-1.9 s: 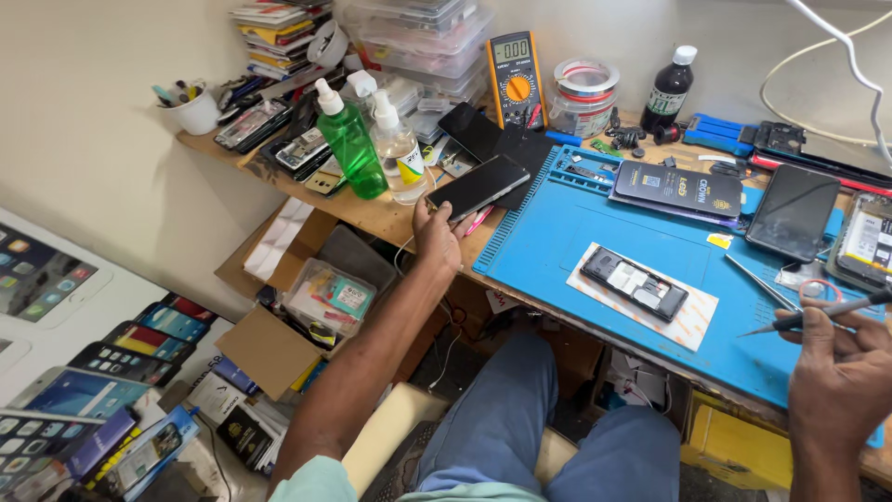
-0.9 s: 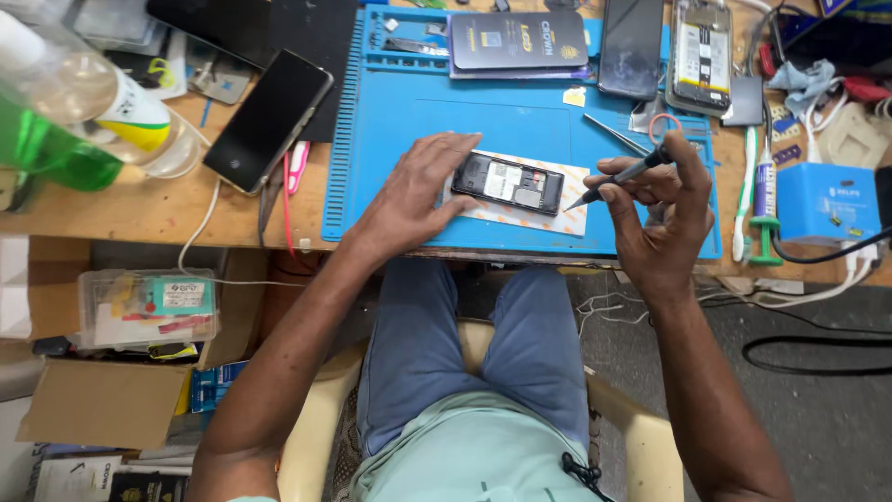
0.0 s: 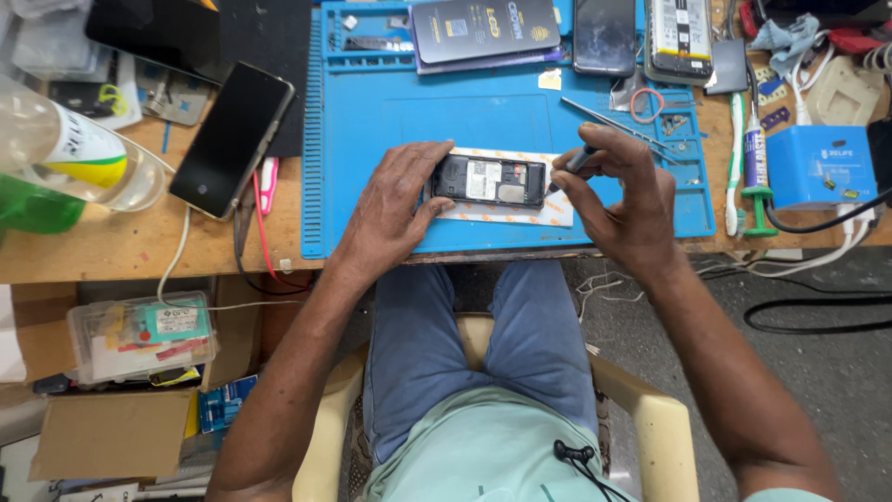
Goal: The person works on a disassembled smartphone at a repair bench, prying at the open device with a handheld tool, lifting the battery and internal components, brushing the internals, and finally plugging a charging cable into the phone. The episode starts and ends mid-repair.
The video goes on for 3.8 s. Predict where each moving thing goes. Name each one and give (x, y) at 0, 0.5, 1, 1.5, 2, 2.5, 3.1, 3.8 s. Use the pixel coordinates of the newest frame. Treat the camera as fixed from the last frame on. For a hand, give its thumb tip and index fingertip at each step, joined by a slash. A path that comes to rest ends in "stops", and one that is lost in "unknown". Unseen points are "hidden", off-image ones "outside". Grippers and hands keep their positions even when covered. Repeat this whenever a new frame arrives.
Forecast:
left hand: (452, 205)/(449, 141) (545, 180)/(567, 116) (566, 187)/(583, 134) (564, 199)/(571, 138) (559, 188)/(577, 124) (563, 194)/(575, 126) (547, 206)/(573, 132) (541, 179)/(565, 143)
right hand: (555, 178)/(588, 125) (560, 178)/(577, 111) (564, 179)/(583, 118) (562, 181)/(574, 112) (563, 175)/(579, 115) (554, 184)/(576, 132) (558, 184)/(583, 120) (569, 189)/(599, 115)

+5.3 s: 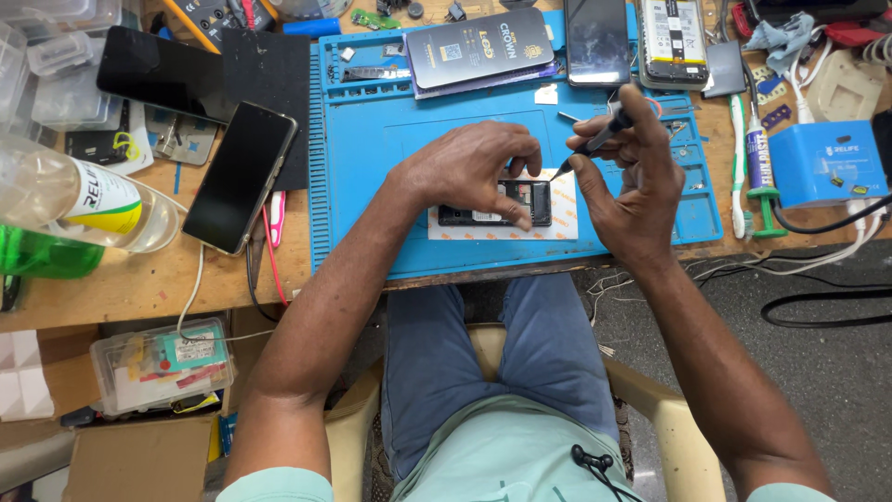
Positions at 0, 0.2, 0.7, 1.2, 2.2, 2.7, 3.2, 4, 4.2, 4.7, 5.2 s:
black precision screwdriver: (591, 144) (590, 143) (578, 141) (581, 144) (581, 136) (574, 136) (575, 137) (576, 138) (593, 126) (553, 149) (537, 150)
left hand: (523, 236)/(522, 177) (521, 242)/(519, 183) (519, 235)/(519, 184) (561, 177)/(580, 121) (572, 167)/(580, 109) (571, 179)/(576, 113) (572, 181)/(585, 110) (532, 174)/(543, 165) (530, 177)/(539, 164) (491, 198)/(493, 187) (497, 193)/(501, 185)
right hand: (573, 160)/(632, 99) (570, 157)/(624, 94) (555, 161)/(581, 95) (559, 154)/(582, 102) (566, 147)/(581, 88) (565, 155)/(581, 102) (561, 154)/(579, 99) (560, 165)/(609, 80) (568, 151)/(636, 66) (535, 171)/(579, 104) (520, 170)/(554, 102)

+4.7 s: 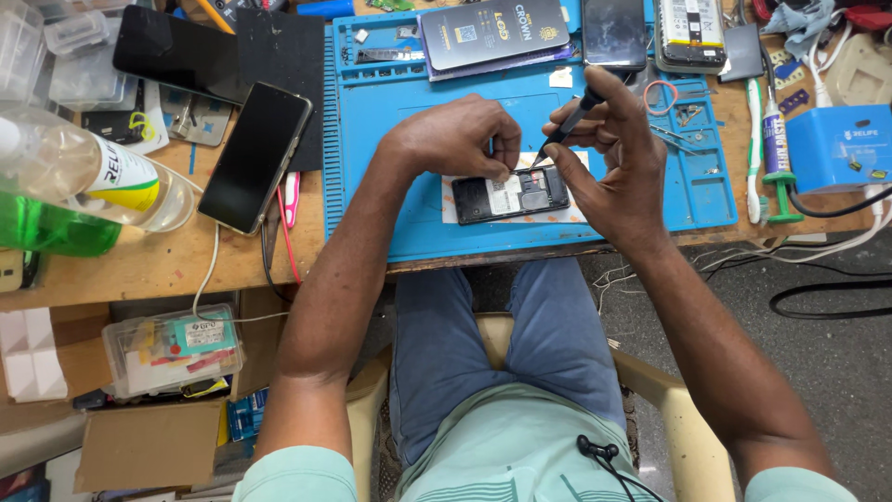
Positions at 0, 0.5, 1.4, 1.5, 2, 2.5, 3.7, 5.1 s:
black precision screwdriver: (567, 125) (552, 127) (544, 117) (544, 113) (541, 118) (535, 117) (567, 114) (561, 178)
left hand: (502, 179)/(504, 168) (508, 174)/(513, 166) (535, 161)/(552, 89) (539, 161)/(568, 81) (534, 170)/(559, 89) (529, 171)/(553, 95) (511, 168)/(534, 127) (492, 223)/(495, 155)
right hand: (548, 150)/(595, 79) (533, 148)/(570, 77) (534, 138)/(543, 65) (532, 144)/(543, 70) (525, 152)/(544, 68) (528, 153)/(545, 74) (547, 133)/(601, 45) (542, 194)/(570, 132)

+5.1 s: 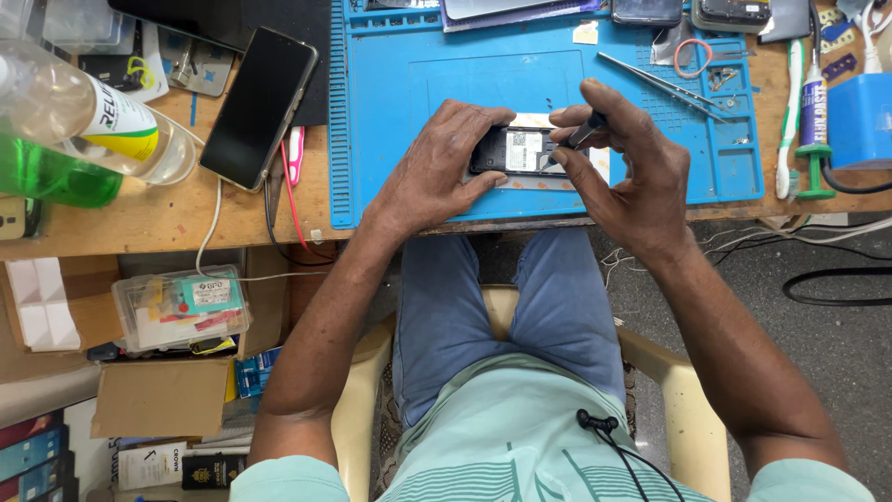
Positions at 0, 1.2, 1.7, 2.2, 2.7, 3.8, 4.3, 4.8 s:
black precision screwdriver: (578, 137) (566, 132) (564, 133) (568, 129) (575, 127) (618, 118) (677, 101) (528, 87)
left hand: (502, 186)/(509, 113) (558, 160)/(556, 123) (563, 162)/(558, 111) (555, 160)/(560, 103) (565, 154)/(566, 100) (536, 168)/(532, 170) (539, 92)/(549, 84) (490, 183)/(481, 91)
right hand: (556, 155)/(591, 85) (544, 172)/(564, 101) (550, 143)/(554, 78) (555, 148)/(562, 74) (557, 155)/(570, 81) (593, 136)/(683, 48) (642, 118)/(758, 34) (515, 98)/(550, 24)

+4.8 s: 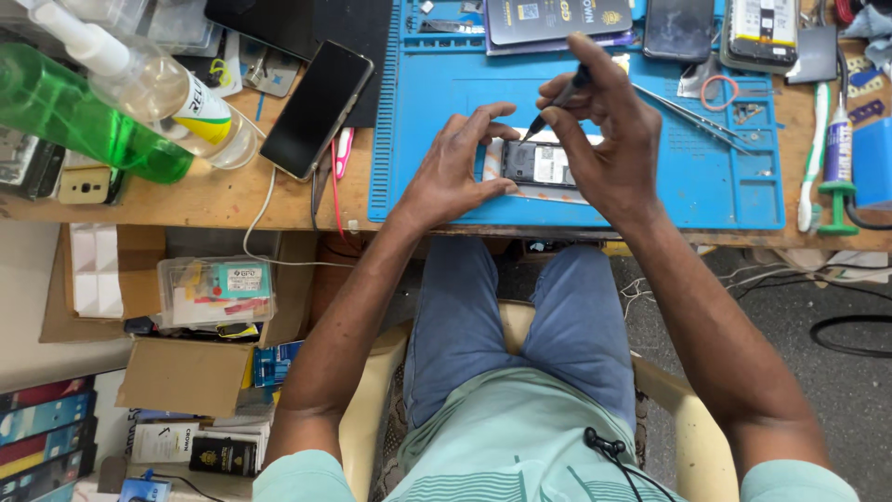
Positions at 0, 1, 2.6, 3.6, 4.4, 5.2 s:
black precision screwdriver: (556, 103) (513, 101) (526, 86) (534, 93) (517, 101) (522, 103)
small black phone with open back: (556, 165) (551, 159) (615, 154) (615, 154) (555, 171) (556, 171)
right hand: (544, 113)/(579, 48) (507, 114)/(499, 44) (511, 113)/(520, 43) (520, 121)/(522, 42) (514, 129)/(508, 44) (519, 107)/(509, 39)

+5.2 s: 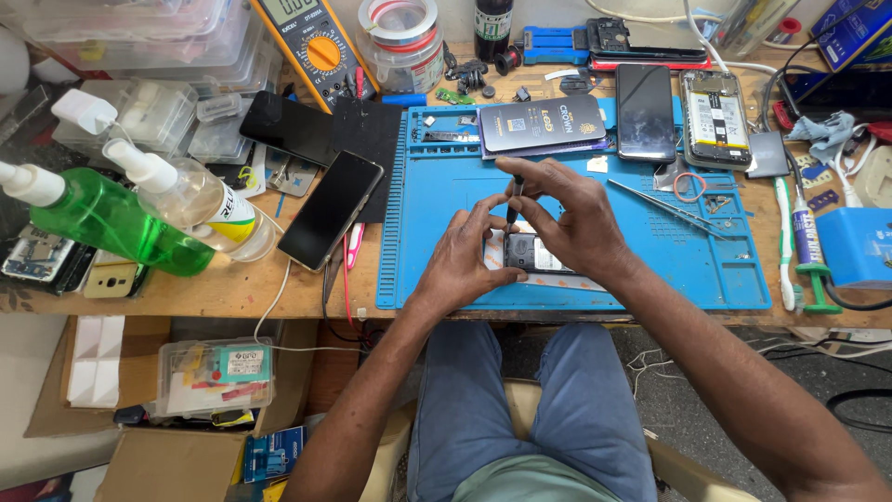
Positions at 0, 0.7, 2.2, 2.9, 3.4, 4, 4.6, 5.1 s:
black precision screwdriver: (514, 204) (516, 206) (520, 198) (581, 178) (660, 180) (535, 236) (520, 246) (510, 247)
left hand: (524, 283)/(505, 191) (526, 283)/(507, 196) (523, 283)/(509, 193) (535, 224)/(527, 217) (537, 220)/(549, 189) (506, 281)/(515, 229) stops
right hand: (511, 206)/(500, 155) (513, 207)/(510, 159) (515, 219)/(513, 150) (570, 196)/(627, 122) (637, 195)/(717, 134) (522, 251)/(535, 195) (503, 261)/(512, 210) (507, 264)/(494, 215)

